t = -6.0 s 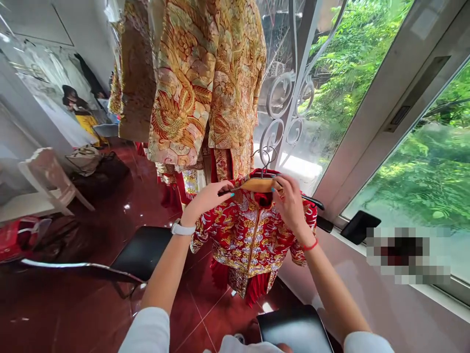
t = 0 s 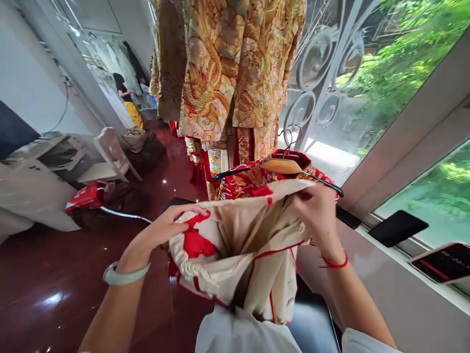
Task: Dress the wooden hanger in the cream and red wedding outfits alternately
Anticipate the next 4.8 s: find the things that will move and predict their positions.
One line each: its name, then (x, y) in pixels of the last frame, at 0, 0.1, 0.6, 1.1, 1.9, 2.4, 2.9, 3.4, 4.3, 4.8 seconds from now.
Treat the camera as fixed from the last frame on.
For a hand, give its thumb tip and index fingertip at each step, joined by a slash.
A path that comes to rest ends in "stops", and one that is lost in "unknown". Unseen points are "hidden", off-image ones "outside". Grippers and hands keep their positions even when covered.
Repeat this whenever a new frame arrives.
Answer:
wooden hanger with black arms: (283, 166) (283, 166) (283, 166) (283, 166) (287, 163) (287, 166) (297, 192) (295, 199) (298, 156) (289, 164)
cream skirt with red trim: (246, 245) (251, 241) (261, 248) (268, 241) (266, 221) (264, 220) (259, 229) (266, 235) (264, 225) (261, 228)
left hand: (194, 224)/(196, 213) (199, 226)/(206, 223) (221, 286)/(238, 269) unknown
right hand: (296, 197)/(292, 203) (301, 187)/(301, 195) (284, 208)/(284, 218) (309, 215)/(317, 211) (334, 184)/(336, 178) (337, 182)/(342, 182) (318, 200)/(319, 200) (304, 206)/(321, 208) (326, 145)/(324, 166) (311, 159)/(311, 173)

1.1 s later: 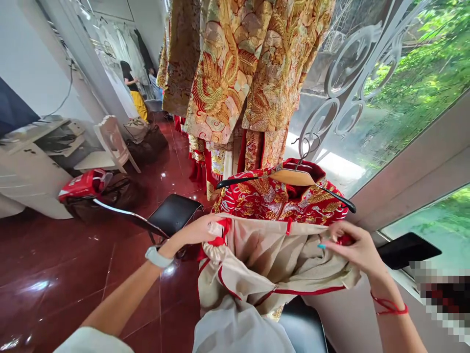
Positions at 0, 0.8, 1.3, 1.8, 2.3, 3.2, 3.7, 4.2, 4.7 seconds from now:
wooden hanger with black arms: (293, 177) (299, 174) (299, 178) (308, 208) (309, 219) (315, 170) (303, 177) (299, 178) (301, 181)
cream skirt with red trim: (272, 260) (269, 234) (267, 233) (261, 242) (270, 252) (269, 242) (265, 245) (262, 242) (254, 249)
right hand: (320, 236)/(328, 232) (347, 202)/(350, 196) (351, 201)/(356, 201) (328, 217)/(329, 217) (314, 224)/(333, 228) (350, 162)/(343, 183) (328, 175)/(324, 188) (320, 177)/(321, 186) (286, 277)/(290, 253)

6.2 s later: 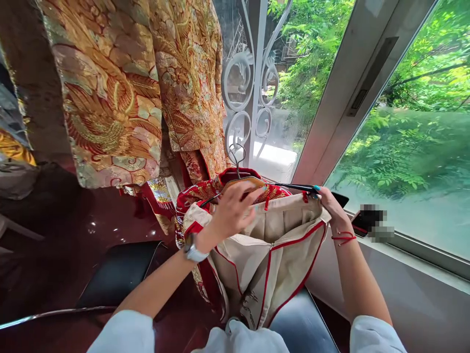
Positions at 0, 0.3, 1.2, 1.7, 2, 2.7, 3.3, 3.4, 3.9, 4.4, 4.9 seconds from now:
cream skirt with red trim: (257, 253) (264, 252) (256, 245) (250, 249) (252, 253) (253, 252) (251, 246) (252, 247) (245, 242) (238, 243) (246, 245)
left hand: (252, 206)/(262, 191) (286, 185)/(304, 179) (281, 192)/(295, 187) (303, 195)/(292, 195) (310, 202)/(300, 197) (306, 200)/(320, 195) (304, 196)/(318, 197) (304, 196)/(318, 198) (295, 202)/(299, 202) (286, 203)/(297, 203) (188, 211)/(175, 205)
right hand: (311, 185)/(310, 198) (313, 194)/(314, 196) (315, 189)/(310, 187) (316, 187)/(310, 194) (317, 189)/(311, 193) (319, 199)/(321, 204) (327, 193)/(318, 182) (327, 197)/(316, 184) (301, 152)/(301, 142) (288, 200)/(283, 182) (287, 205)/(278, 190)

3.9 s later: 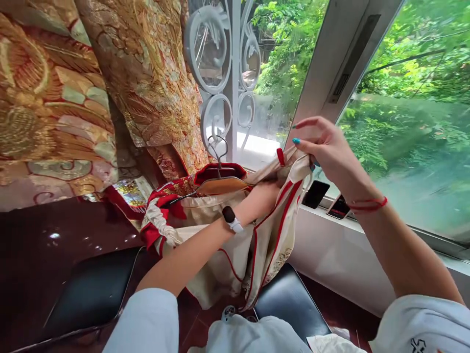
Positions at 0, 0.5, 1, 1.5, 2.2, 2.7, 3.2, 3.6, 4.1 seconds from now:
cream skirt with red trim: (235, 245) (229, 243) (238, 242) (228, 246) (228, 248) (225, 242) (215, 245) (218, 246) (222, 252)
left hand: (283, 195)/(287, 194) (275, 196)/(285, 195) (165, 218)/(149, 213) (102, 182)/(94, 172) (177, 209)/(179, 202) (159, 200)/(152, 210) (130, 193)/(141, 199) (198, 209)/(200, 192) (243, 187)/(251, 185)
right hand: (288, 143)/(287, 132) (277, 193)/(269, 175) (275, 198)/(265, 184) (275, 203)/(261, 191) (262, 198)/(255, 187) (264, 197)/(256, 184) (256, 205)/(248, 189) (266, 192)/(266, 178) (275, 198)/(276, 206)

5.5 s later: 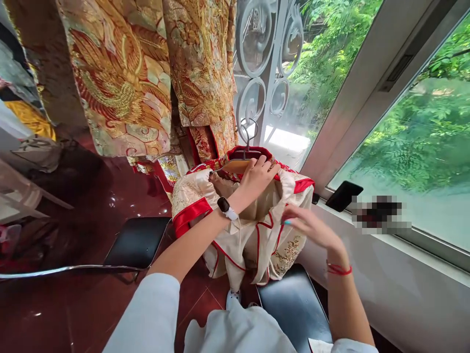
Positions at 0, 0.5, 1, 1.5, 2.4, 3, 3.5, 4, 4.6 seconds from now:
wooden hanger with black arms: (239, 166) (241, 167) (239, 167) (241, 167) (250, 165) stops
cream skirt with red trim: (246, 227) (243, 224) (241, 224) (249, 225) (253, 222) (249, 217) stops
left hand: (269, 173)/(278, 170) (271, 174)/(283, 171) (269, 174)/(282, 172) (272, 172)/(281, 168) (279, 168)/(280, 172) (226, 206)/(208, 197) unknown
right hand: (292, 212)/(292, 214) (305, 190)/(300, 189) (305, 192)/(300, 188) (332, 204)/(324, 199) (311, 182)/(300, 174) (299, 223)/(306, 208) (255, 232)/(250, 225) (260, 247)/(258, 244) (262, 252)/(259, 252)

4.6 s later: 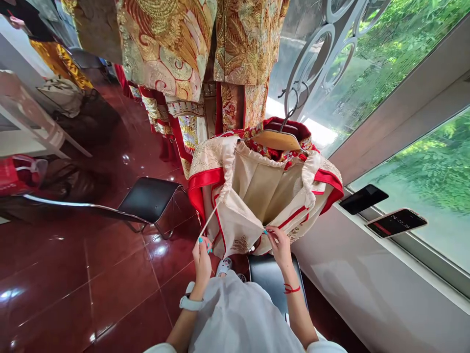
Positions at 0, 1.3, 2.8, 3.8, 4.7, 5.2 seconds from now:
wooden hanger with black arms: (277, 139) (277, 139) (277, 139) (277, 139) (277, 139) (265, 137)
cream skirt with red trim: (261, 194) (263, 197) (262, 191) (262, 205) (253, 188) (251, 200)
left hand: (202, 239)/(209, 249) (258, 238)/(261, 241) (260, 221)/(266, 213) (228, 144)/(218, 144) (233, 107)/(232, 117) (287, 154)/(292, 151)
right hand: (268, 232)/(264, 231) (265, 233)/(263, 237) (264, 195)/(266, 208) (334, 178)/(325, 175) (308, 182)/(302, 166) (314, 192)/(325, 171)

